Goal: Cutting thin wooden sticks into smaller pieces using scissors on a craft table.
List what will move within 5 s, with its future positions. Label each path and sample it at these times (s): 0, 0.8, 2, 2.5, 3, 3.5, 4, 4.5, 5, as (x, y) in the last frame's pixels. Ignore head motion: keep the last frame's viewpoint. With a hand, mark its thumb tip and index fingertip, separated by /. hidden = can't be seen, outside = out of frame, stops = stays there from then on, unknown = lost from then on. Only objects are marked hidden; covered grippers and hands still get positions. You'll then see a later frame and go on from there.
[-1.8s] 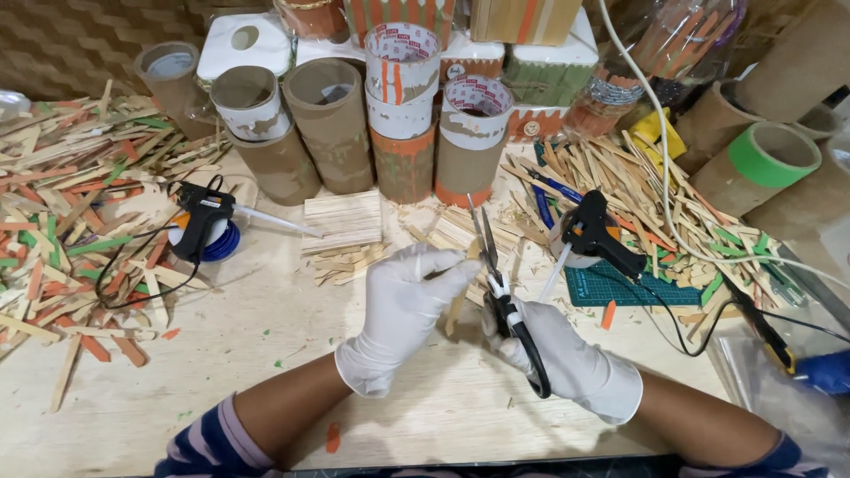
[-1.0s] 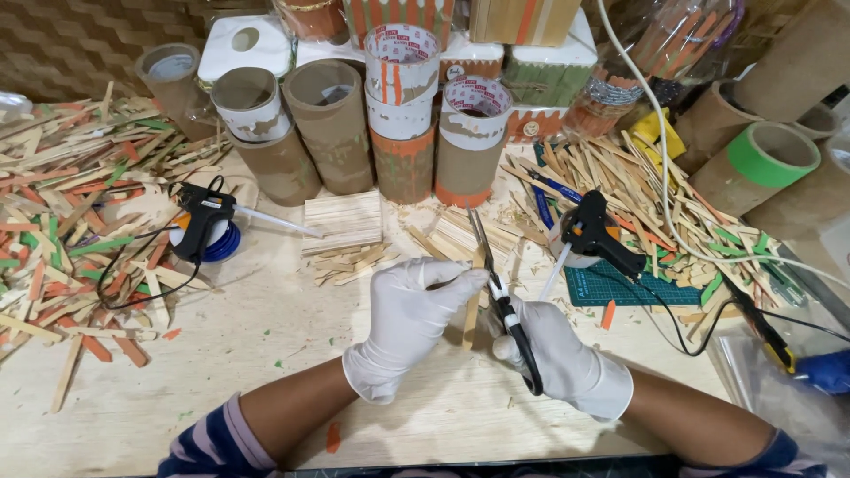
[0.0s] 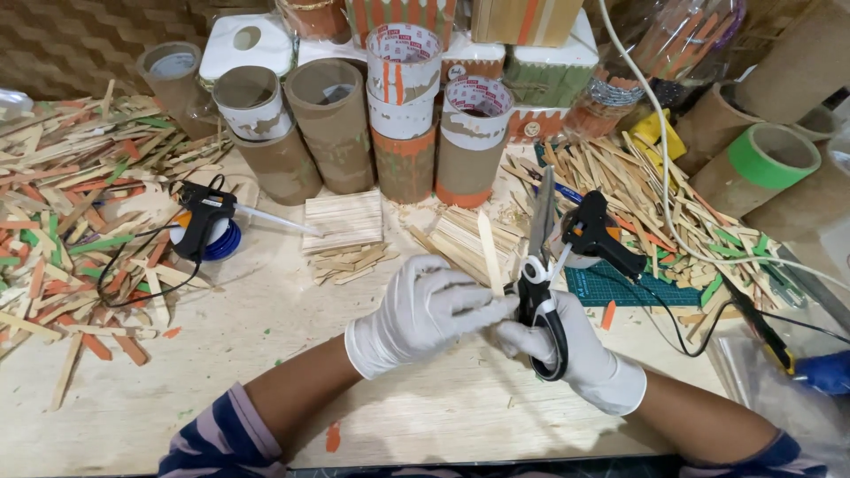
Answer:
black and white scissors: (535, 276) (501, 276) (490, 295) (490, 294) (496, 285) (488, 296) stops
thin wooden craft stick: (491, 262) (459, 182) (471, 246) (470, 247) (481, 238) (473, 248) (472, 250) (471, 250) (465, 253)
left hand: (505, 309)/(498, 300) (431, 230)/(435, 216) (468, 248)/(454, 243) (431, 223)/(425, 233) (440, 232)/(440, 223) (462, 259)/(465, 266) (463, 261)/(466, 267) (463, 263)/(466, 270) (453, 267)/(453, 280)
right hand: (490, 322)/(501, 328) (482, 329)/(487, 327) (470, 339)/(489, 336) (477, 338)/(489, 336) (477, 332)/(491, 331) (476, 344)/(495, 343) (480, 339)/(491, 336) (481, 338)/(488, 334) (474, 340)/(490, 330)

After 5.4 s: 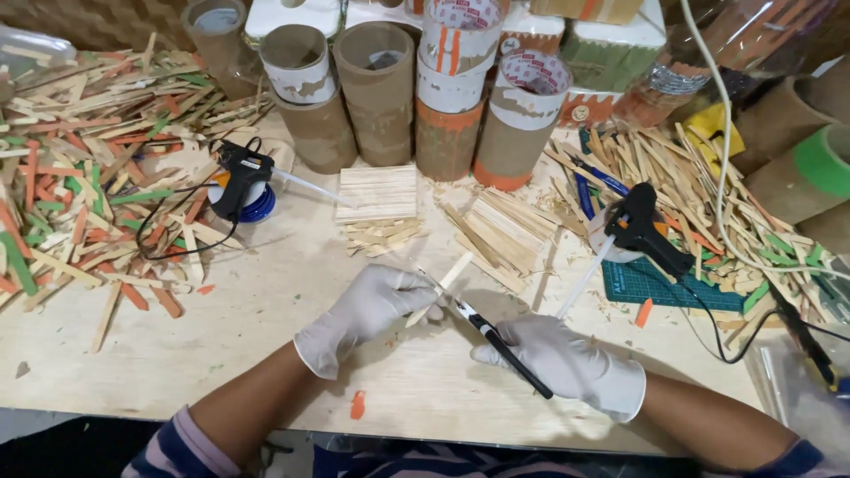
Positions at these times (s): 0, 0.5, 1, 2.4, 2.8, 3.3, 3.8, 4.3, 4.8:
black and white scissors: (475, 320) (470, 348) (470, 355) (491, 370) (563, 266) (547, 279) (542, 290) stops
thin wooden craft stick: hidden hidden hidden (464, 174) (461, 192) (511, 258) (519, 278) (518, 280) (515, 288)
left hand: (438, 297)/(446, 300) (379, 242)/(381, 239) (420, 246)/(418, 245) (452, 194)/(464, 181) (454, 207)/(472, 200) (509, 270)/(497, 269) (520, 279)/(481, 308) stops
right hand: (471, 353)/(509, 356) (476, 387)/(485, 351) (476, 387)/(519, 363) (510, 404)/(511, 374) (547, 314)/(576, 328) (530, 328)/(526, 317) (533, 336)/(529, 325) (524, 337)/(535, 326) (533, 308)/(535, 317)

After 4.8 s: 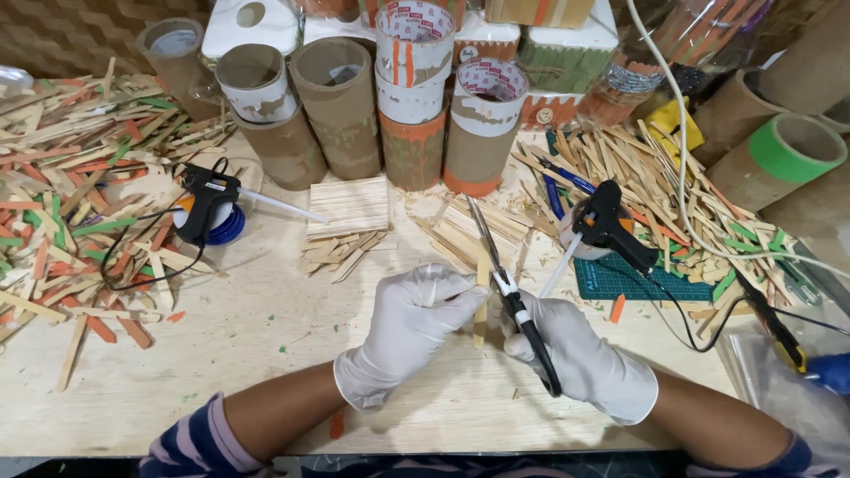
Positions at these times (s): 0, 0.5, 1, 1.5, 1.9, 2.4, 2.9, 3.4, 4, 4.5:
black and white scissors: (510, 292) (514, 281) (505, 300) (507, 302) (508, 304) (506, 300) (504, 288) (536, 260) (590, 241) (542, 252)
thin wooden craft stick: (481, 295) (454, 267) (472, 304) (474, 310) (473, 310) (475, 311) (478, 303) (456, 267) (481, 289) (481, 299)
left hand: (484, 286)/(444, 318) (449, 262)/(471, 270) (479, 290)/(486, 290) (483, 297)/(486, 294) (483, 298)/(485, 308) (479, 296)/(486, 308) (480, 291)/(483, 282) (464, 259)/(448, 244) (468, 265)/(469, 261) (493, 322)/(486, 301)
right hand: (508, 312)/(510, 320) (498, 318)/(502, 323) (498, 345)/(492, 333) (510, 360)/(481, 334) (527, 360)/(487, 351) (506, 305)/(494, 332) (503, 338)/(514, 326) (493, 307)/(507, 292) (512, 277)/(528, 272) (500, 294)/(510, 286)

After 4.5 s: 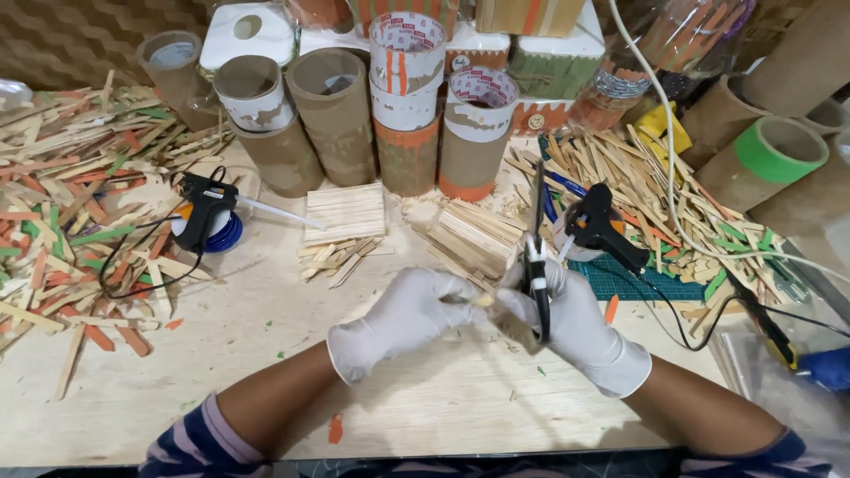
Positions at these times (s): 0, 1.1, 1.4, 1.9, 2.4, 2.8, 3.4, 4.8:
black and white scissors: (535, 255) (496, 290) (493, 292) (492, 293) (514, 269) (548, 255) (539, 252) (549, 244)
thin wooden craft stick: (475, 301) (460, 294) (467, 297) (469, 300) (454, 286) (478, 303) (482, 303) (480, 314)
left hand: (488, 324)/(481, 303) (466, 274)/(462, 256) (471, 280)/(464, 263) (472, 283)/(464, 271) (469, 271)/(466, 262) (483, 299)/(482, 294) (485, 300)/(483, 304) (494, 313)/(491, 304)
right hand: (494, 297)/(504, 289) (482, 338)/(495, 312) (482, 338)/(494, 328) (486, 329)/(499, 326) (500, 312)/(504, 322) (492, 299)/(500, 290) (498, 304)/(507, 300) (500, 294)/(505, 289)

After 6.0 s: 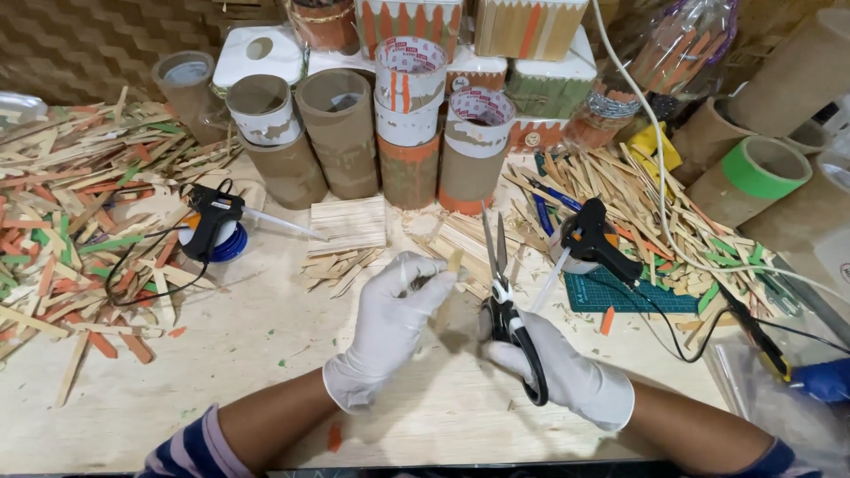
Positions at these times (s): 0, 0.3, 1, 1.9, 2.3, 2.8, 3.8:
black and white scissors: (503, 299) (495, 316) (498, 314) (524, 291) (523, 296) (534, 290) (591, 260)
thin wooden craft stick: (445, 281) (467, 310) (467, 324) (482, 325) (476, 323) (477, 315) (489, 286)
left hand: (452, 279)/(458, 271) (470, 297)/(467, 292) (473, 299)/(472, 300) (475, 297)/(473, 287) (458, 287)/(462, 278) (458, 280)/(454, 277) (460, 304)/(460, 305)
right hand: (482, 345)/(492, 356) (488, 365)/(488, 356) (497, 369)/(504, 356) (480, 345)/(491, 333) (480, 348)/(490, 334) (484, 341)/(496, 328) (509, 309)/(537, 297)

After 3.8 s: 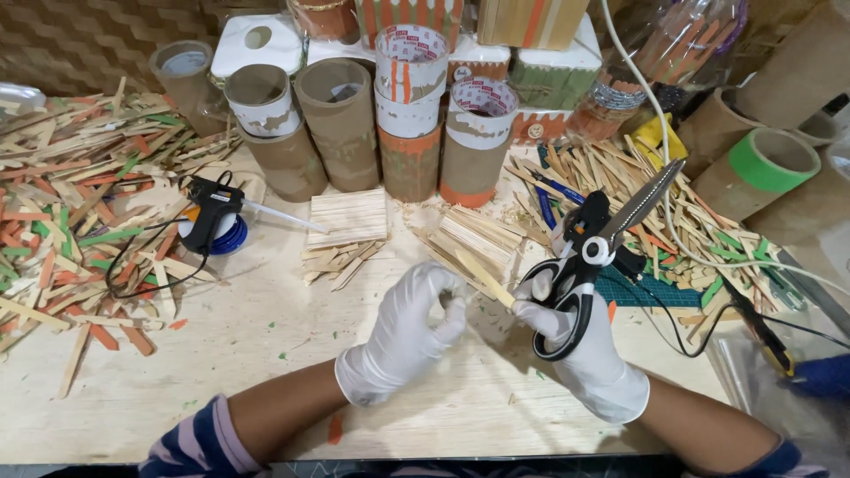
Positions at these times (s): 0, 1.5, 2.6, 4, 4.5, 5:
black and white scissors: (592, 255) (569, 250) (571, 249) (557, 258) (602, 212) (573, 243)
thin wooden craft stick: (489, 281) (487, 289) (489, 301) (486, 312) stops
left hand: (459, 299)/(459, 300) (482, 303)/(478, 299) (486, 319)/(485, 315) (482, 328)/(482, 324) stops
right hand: (509, 305)/(537, 292) (492, 301)/(508, 279) (494, 298)/(513, 287) (490, 303)/(511, 290) (535, 249)/(557, 243) (500, 293)/(519, 277)

